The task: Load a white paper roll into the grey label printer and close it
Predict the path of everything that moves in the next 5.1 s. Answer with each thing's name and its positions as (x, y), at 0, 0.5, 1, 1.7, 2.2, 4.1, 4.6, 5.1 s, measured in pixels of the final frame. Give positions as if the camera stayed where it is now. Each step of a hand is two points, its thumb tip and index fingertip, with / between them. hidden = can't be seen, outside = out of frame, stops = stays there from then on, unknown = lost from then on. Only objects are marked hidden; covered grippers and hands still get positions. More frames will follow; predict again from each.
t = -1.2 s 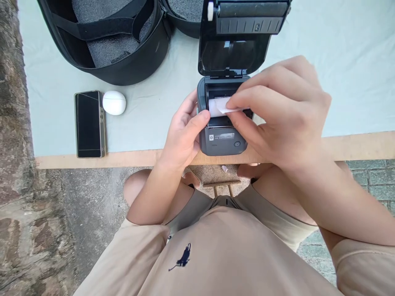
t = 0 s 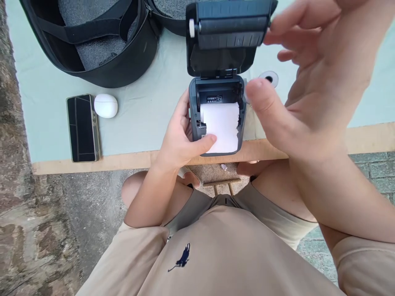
white paper roll: (220, 119) (220, 128) (218, 142) (214, 145) (218, 141) hidden (337, 46) (316, 58)
left hand: (217, 143)/(206, 90) (217, 139)/(206, 94) (205, 122)/(205, 91) (207, 121)/(205, 91) (185, 98)/(200, 83) (195, 104)/(206, 90) (195, 102)/(210, 88) (195, 102)/(208, 86)
right hand: (259, 82)/outside (241, 112)/(237, 103) (234, 123)/(227, 99) (231, 129)/(226, 107) (232, 127)/(229, 96) unknown

